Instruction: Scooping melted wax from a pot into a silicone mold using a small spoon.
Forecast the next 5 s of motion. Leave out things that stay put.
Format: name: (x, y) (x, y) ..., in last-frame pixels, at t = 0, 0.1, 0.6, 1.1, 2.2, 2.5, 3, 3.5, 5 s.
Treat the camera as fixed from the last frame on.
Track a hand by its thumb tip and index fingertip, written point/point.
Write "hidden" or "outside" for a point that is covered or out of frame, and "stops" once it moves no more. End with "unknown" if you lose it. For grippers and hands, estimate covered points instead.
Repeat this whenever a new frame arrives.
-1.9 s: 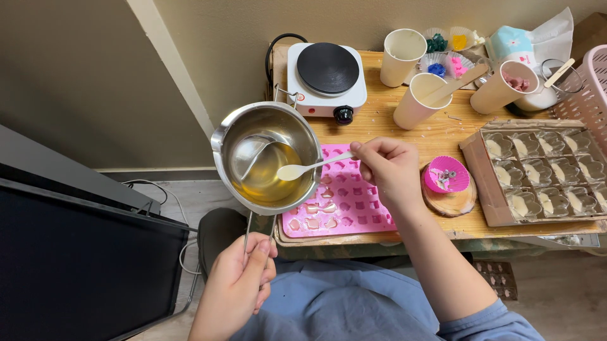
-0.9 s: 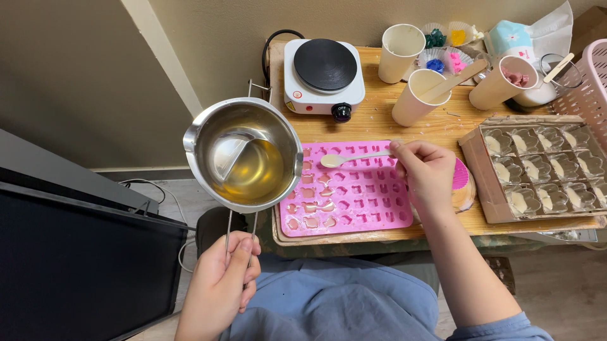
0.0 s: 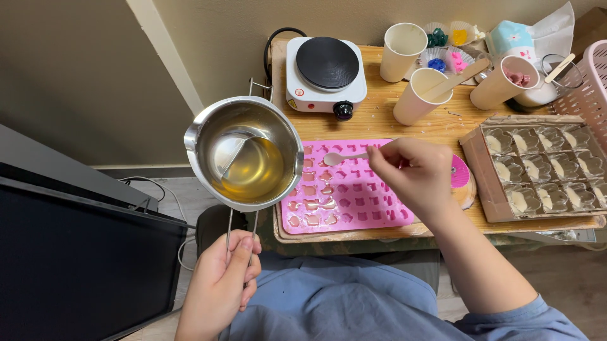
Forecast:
steel melting pot with wire handle: (245, 153) (246, 154) (256, 155) (265, 156) (256, 154) (249, 153) (247, 154) (253, 154) (269, 151)
small white plastic spoon: (351, 157) (350, 158) (342, 147) (307, 168) (348, 149) (361, 154) (359, 154) (362, 145) (315, 158)
left hand: (248, 240)/(258, 253) (248, 239)/(260, 253) (257, 241)/(266, 254) (264, 244)/(273, 257) (257, 241)/(266, 254) (252, 241)/(262, 254) (250, 242)/(261, 255) (255, 240)/(265, 253) (268, 238)/(277, 251)
right hand: (371, 149)/(382, 158) (367, 153)/(378, 162) (387, 140)/(390, 150) (339, 150)/(342, 162) (396, 129)/(396, 140) (404, 137)/(405, 148) (396, 139)/(397, 152) (408, 131)/(407, 144) (356, 135)/(358, 148)

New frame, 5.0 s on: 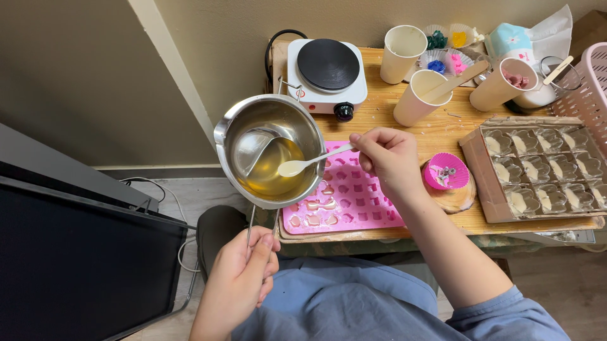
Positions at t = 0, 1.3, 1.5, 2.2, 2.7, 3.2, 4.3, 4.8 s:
steel melting pot with wire handle: (270, 152) (244, 149) (243, 150) (245, 151) (249, 151) (267, 155) (256, 154) (250, 153)
small white plastic spoon: (316, 159) (358, 143) (357, 143) (349, 147) (356, 137) (309, 161) (350, 143) (357, 145)
left hand: (269, 238)/(277, 251) (249, 236)/(260, 250) (248, 237)/(260, 249) (249, 237)/(260, 250) (252, 236)/(262, 249) (266, 239)/(274, 252) (257, 238)/(267, 251) (251, 238)/(263, 252)
right hand: (356, 137)/(358, 149) (395, 128)/(395, 140) (393, 128)/(393, 138) (368, 145)/(378, 153) (392, 136)/(400, 145) (342, 149)/(346, 158) (394, 125)/(396, 138) (393, 138)/(392, 146)

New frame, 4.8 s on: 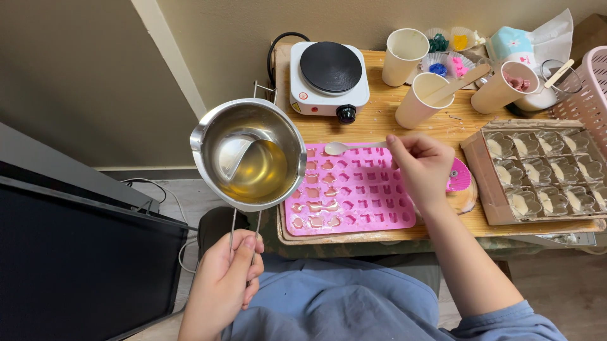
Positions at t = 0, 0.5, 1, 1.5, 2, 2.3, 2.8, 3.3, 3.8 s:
steel melting pot with wire handle: (249, 154) (249, 155) (275, 164) (289, 163) (299, 164) (301, 166) (298, 163) (270, 152) (268, 151)
small white plastic spoon: (357, 147) (363, 145) (354, 179) (332, 186) (324, 192) (339, 192) (362, 191) (378, 207) (377, 216)
left hand: (250, 239)/(262, 253) (251, 239)/(262, 253) (273, 249)/(280, 264) (287, 251)/(293, 264) (295, 252)/(300, 265) (294, 252)/(301, 264) (291, 251)/(299, 262) (273, 240)/(282, 253) (271, 239)/(280, 252)
right hand: (392, 139)/(391, 148) (401, 143)/(400, 152) (404, 186)/(399, 188) (366, 191)/(369, 194) (367, 186)/(365, 198) (384, 186)/(384, 196) (412, 186)/(409, 195) (426, 203)/(426, 213) (420, 213)/(420, 220)

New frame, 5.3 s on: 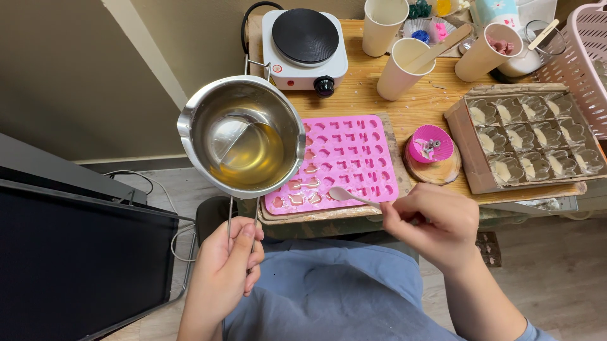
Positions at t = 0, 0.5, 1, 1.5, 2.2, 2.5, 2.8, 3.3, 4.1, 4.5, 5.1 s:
steel melting pot with wire handle: (243, 137) (249, 140) (272, 144) (273, 146) (249, 142) (247, 141) (249, 142) (252, 142) (279, 148) (279, 148) (270, 145)
small white plastic spoon: (356, 198) (366, 181) (320, 167) (325, 168) (366, 194) (366, 195) (364, 199) (366, 193) (318, 164) (315, 171) (342, 163)
left hand: (250, 226)/(262, 240) (255, 229)/(266, 241) (270, 234)/(278, 247) (270, 235)/(277, 248) (252, 232)/(263, 244) (251, 231)/(262, 243) (252, 232)/(262, 244) (254, 232)/(264, 245) (274, 236)/(281, 248) (274, 236)/(281, 249) (268, 235)/(276, 246)
right hand: (384, 204)/(396, 211) (409, 188)/(420, 196) (354, 171)/(362, 177) (371, 157)/(373, 168) (412, 190)/(413, 196) (407, 196)/(409, 205) (403, 204)/(407, 211) (413, 194)/(413, 201) (353, 161)/(355, 167) (357, 155)/(357, 164) (390, 148)/(389, 157)

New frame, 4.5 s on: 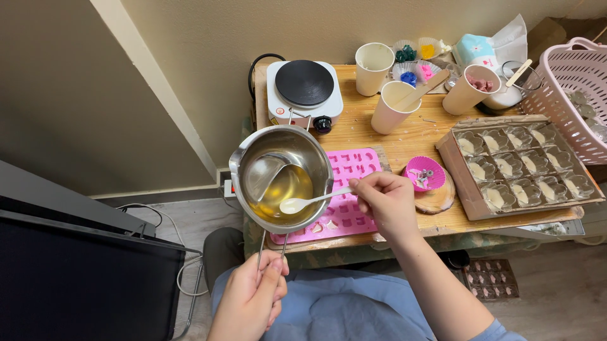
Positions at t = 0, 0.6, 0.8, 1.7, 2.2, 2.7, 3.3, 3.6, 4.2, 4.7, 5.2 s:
steel melting pot with wire handle: (282, 179) (273, 176) (264, 174) (254, 171) (253, 171) (251, 172) (263, 173) (274, 174) (278, 175) (266, 173) (259, 171)
small white plastic spoon: (316, 199) (341, 191) (354, 194) (359, 205) (360, 202) (350, 208) (346, 182) (321, 187) (318, 189) (352, 188) (365, 203)
left hand: (278, 263)/(285, 275) (273, 262)/(280, 273) (266, 260)/(274, 270) (259, 256)/(268, 268) (257, 257)/(267, 269) (257, 257)/(266, 269) (265, 258)/(273, 269) (272, 259)/(279, 270) (274, 261)/(281, 271) (266, 259)/(274, 270) (262, 256)/(269, 268)
right hand: (354, 183)/(356, 191) (385, 176)/(385, 185) (397, 181)/(399, 192) (397, 193)/(399, 204) (391, 193)/(396, 201) (370, 211)/(383, 215) (387, 183)/(390, 191) (353, 185)/(357, 193) (357, 171)/(359, 182) (397, 171)/(399, 183) (403, 189)/(405, 200)

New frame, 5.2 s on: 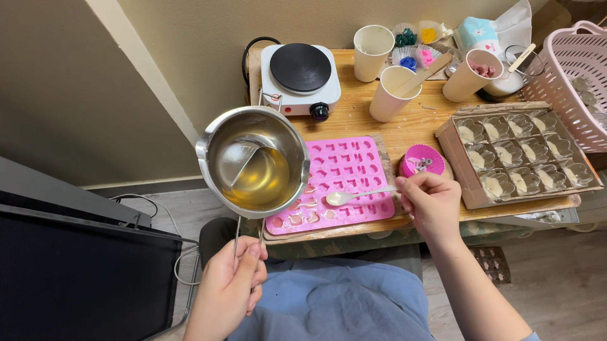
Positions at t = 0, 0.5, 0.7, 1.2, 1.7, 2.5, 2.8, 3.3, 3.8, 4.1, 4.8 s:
steel melting pot with wire handle: (253, 162) (252, 162) (252, 162) (253, 162) (253, 162) (271, 166) (272, 166) (270, 165) (262, 164) (249, 161) (245, 160)
small white plastic spoon: (361, 194) (360, 194) (360, 193) (359, 184) (347, 189) (311, 180) (306, 185) (315, 178) (337, 172) (355, 178) (356, 181)
left hand: (256, 249)/(264, 260) (255, 248)/(264, 260) (255, 248)/(264, 261) (255, 248)/(263, 260) (255, 248)/(264, 260) (269, 253)/(275, 263) (270, 254)/(276, 264) (269, 253)/(275, 263) (263, 250)/(270, 261) (254, 248)/(262, 259) (251, 248)/(260, 259)
right hand: (401, 180)/(403, 191) (397, 181)/(400, 192) (397, 181)/(400, 191) (397, 172)/(399, 183) (373, 197)/(382, 202) (344, 179)/(348, 186) (343, 169)/(346, 181) (356, 160)/(359, 172) (382, 156)/(384, 168) (399, 164)/(399, 175) (393, 171)/(395, 183)

